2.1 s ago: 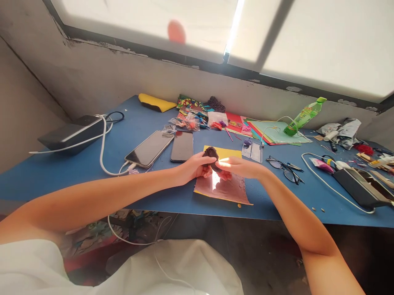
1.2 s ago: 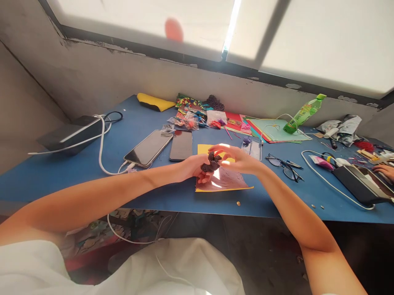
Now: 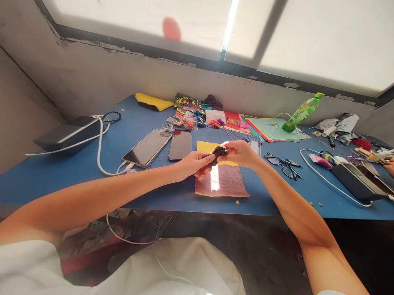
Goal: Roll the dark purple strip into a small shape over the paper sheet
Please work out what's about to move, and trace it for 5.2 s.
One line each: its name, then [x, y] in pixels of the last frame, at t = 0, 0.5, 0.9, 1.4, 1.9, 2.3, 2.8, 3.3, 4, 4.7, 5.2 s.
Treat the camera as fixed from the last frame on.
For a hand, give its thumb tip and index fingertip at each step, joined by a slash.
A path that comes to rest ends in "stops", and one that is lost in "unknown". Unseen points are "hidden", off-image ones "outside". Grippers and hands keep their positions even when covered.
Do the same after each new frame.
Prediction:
dark purple clay strip: [218, 153] [224, 144] [224, 140] [213, 154] [219, 147] [216, 144] [213, 152] [219, 147] [212, 155] [211, 152] [209, 152]
left hand: [224, 156]/[212, 166] [221, 155]/[210, 165] [211, 141]/[210, 164] [223, 160]/[211, 169] [219, 152]/[211, 165] [209, 137]/[210, 162] [223, 156]/[214, 167] [221, 152]/[213, 167] [223, 158]/[216, 166] [210, 157]/[210, 165] [213, 152]/[217, 162]
right hand: [215, 162]/[217, 156] [229, 139]/[233, 139] [233, 129]/[238, 120] [208, 160]/[212, 160] [225, 138]/[229, 134] [231, 131]/[232, 131] [211, 151]/[215, 156] [231, 129]/[231, 137] [211, 148]/[214, 159] [223, 136]/[224, 138] [205, 166]/[204, 144]

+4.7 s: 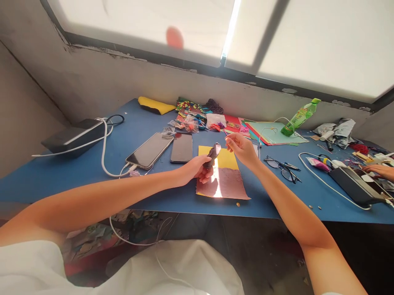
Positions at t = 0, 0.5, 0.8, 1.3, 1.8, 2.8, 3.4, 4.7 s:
left hand: [211, 160]/[211, 167] [214, 155]/[218, 164] [213, 146]/[218, 156] [219, 150]/[216, 155] [221, 157]/[216, 163] [218, 150]/[214, 159] [220, 156]/[214, 159] [220, 157]/[211, 166]
right hand: [224, 139]/[225, 141] [206, 168]/[206, 147] [210, 163]/[208, 148] [209, 158]/[209, 148] [212, 154]/[212, 151] [213, 150]/[211, 145] [223, 141]/[223, 142] [209, 160]/[208, 160]

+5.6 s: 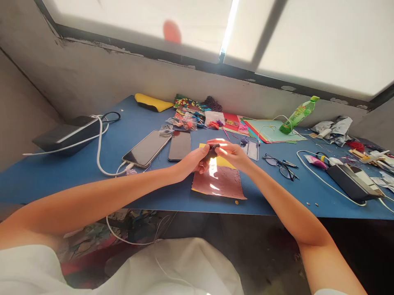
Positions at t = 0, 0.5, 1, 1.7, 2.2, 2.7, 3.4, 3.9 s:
dark purple clay strip: [211, 152] [209, 156] [212, 158] [230, 157] [230, 162] [206, 155] [194, 160] [192, 166]
left hand: [214, 143]/[212, 157] [219, 154]/[216, 157] [223, 160]/[221, 159] [217, 149]/[216, 165] [213, 154]/[216, 166] [204, 148]/[210, 148] [209, 136]/[203, 155] [204, 141]/[194, 159]
right hand: [214, 149]/[206, 153] [205, 169]/[199, 143] [209, 162]/[198, 148] [219, 140]/[234, 156] [223, 136]/[231, 156] [203, 165]/[202, 138] [217, 151]/[207, 141] [214, 151]/[203, 143]

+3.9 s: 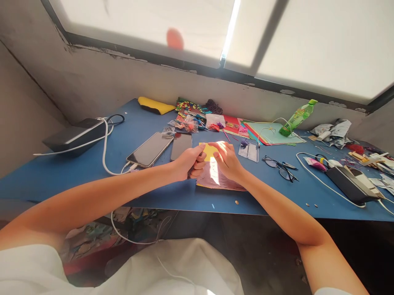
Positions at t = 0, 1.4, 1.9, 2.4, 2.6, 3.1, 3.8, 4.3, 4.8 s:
dark purple clay strip: [193, 166] [230, 150] [233, 147] [227, 148] [220, 145] [224, 151] [236, 150] [226, 144] [224, 148]
left hand: [205, 142]/[195, 159] [219, 162]/[220, 179] [223, 165]/[225, 185] [227, 182]/[226, 193] [226, 183]/[226, 194] [225, 184]/[225, 194] [226, 173]/[224, 194] stops
right hand: [215, 152]/[204, 145] [214, 149]/[231, 154] [223, 138]/[220, 147] [225, 131]/[222, 146] [219, 147]/[219, 134] [219, 143]/[217, 142] [234, 125]/[235, 154] [223, 146]/[224, 132] [215, 147]/[220, 150]

